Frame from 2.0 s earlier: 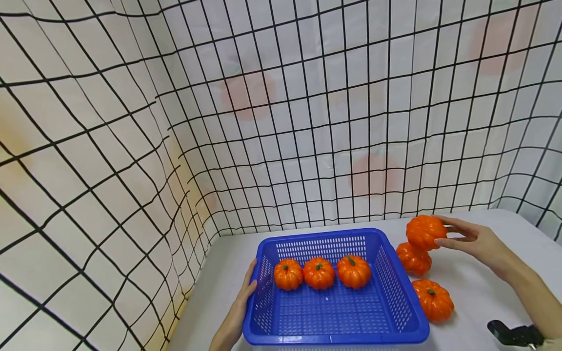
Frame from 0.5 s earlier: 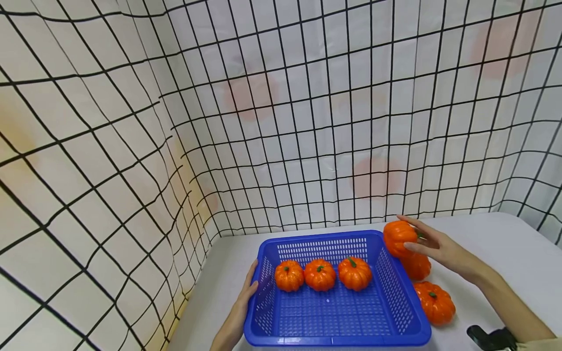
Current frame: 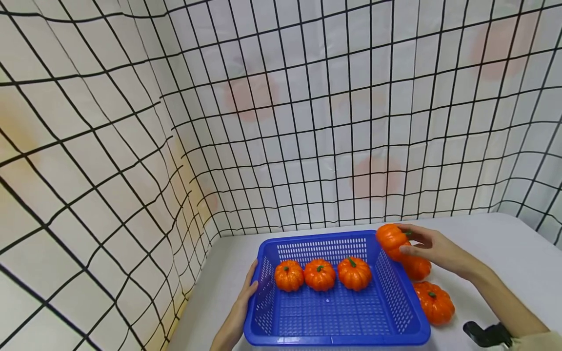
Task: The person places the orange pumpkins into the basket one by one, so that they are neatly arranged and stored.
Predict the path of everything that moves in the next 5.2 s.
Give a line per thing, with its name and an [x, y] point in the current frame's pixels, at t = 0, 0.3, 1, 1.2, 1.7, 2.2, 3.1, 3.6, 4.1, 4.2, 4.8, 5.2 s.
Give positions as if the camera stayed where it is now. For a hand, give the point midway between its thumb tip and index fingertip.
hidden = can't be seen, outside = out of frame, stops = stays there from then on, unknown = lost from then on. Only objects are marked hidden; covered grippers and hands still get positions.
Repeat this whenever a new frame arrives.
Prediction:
orange pumpkin: [393, 241] [382, 237] [328, 251] [314, 263] [295, 283] [291, 309] [288, 313] stops
right hand: [400, 235] [386, 229] [329, 249] [313, 259] [295, 283] [291, 306] [286, 307] [313, 263] [403, 256] [417, 261] [439, 294] [435, 293]

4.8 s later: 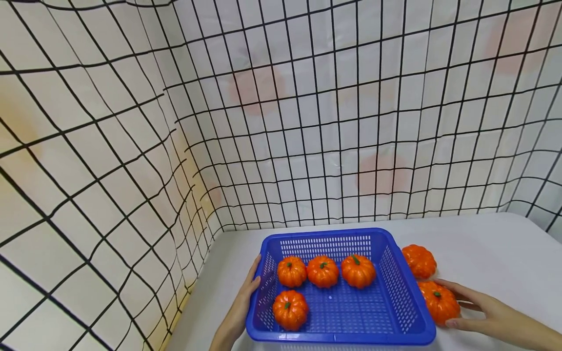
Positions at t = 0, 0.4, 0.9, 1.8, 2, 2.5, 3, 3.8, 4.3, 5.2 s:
orange pumpkin: [438, 302] [439, 303] [444, 305] [414, 242] [394, 234] [347, 237] [322, 260] [325, 302] [327, 309] [327, 310]
right hand: [445, 294] [441, 293] [447, 293] [418, 235] [400, 228] [351, 232] [324, 255] [326, 297] [328, 306] [324, 291]

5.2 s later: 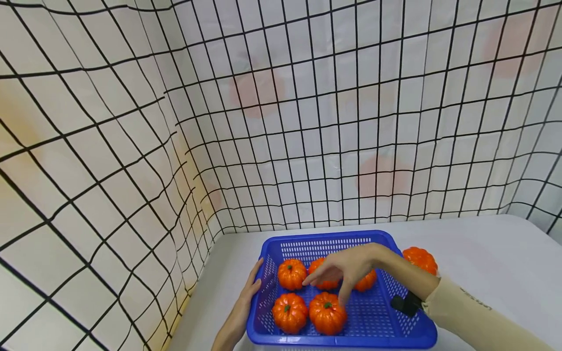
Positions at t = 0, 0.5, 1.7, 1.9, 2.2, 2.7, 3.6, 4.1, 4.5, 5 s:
orange pumpkin: [420, 263] [420, 263] [419, 264] [424, 263] [439, 261] [440, 263] [433, 261] [432, 260] [421, 261] [406, 256]
right hand: [324, 294] [378, 238] [425, 262] [432, 261] [445, 257] [447, 258] [438, 254] [434, 253] [420, 251] [403, 251]

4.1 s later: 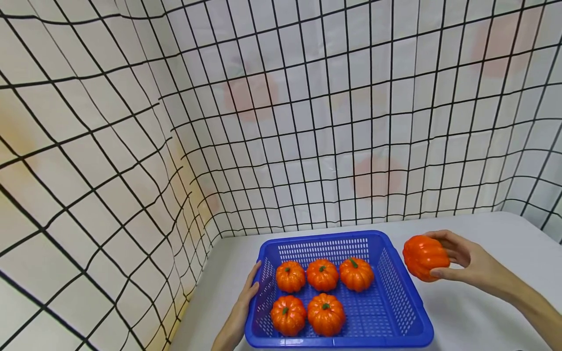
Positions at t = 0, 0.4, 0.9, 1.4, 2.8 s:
orange pumpkin: [426, 258] [415, 260] [400, 255] [375, 268] [363, 309]
right hand: [429, 252] [415, 249] [398, 250] [375, 265] [362, 310]

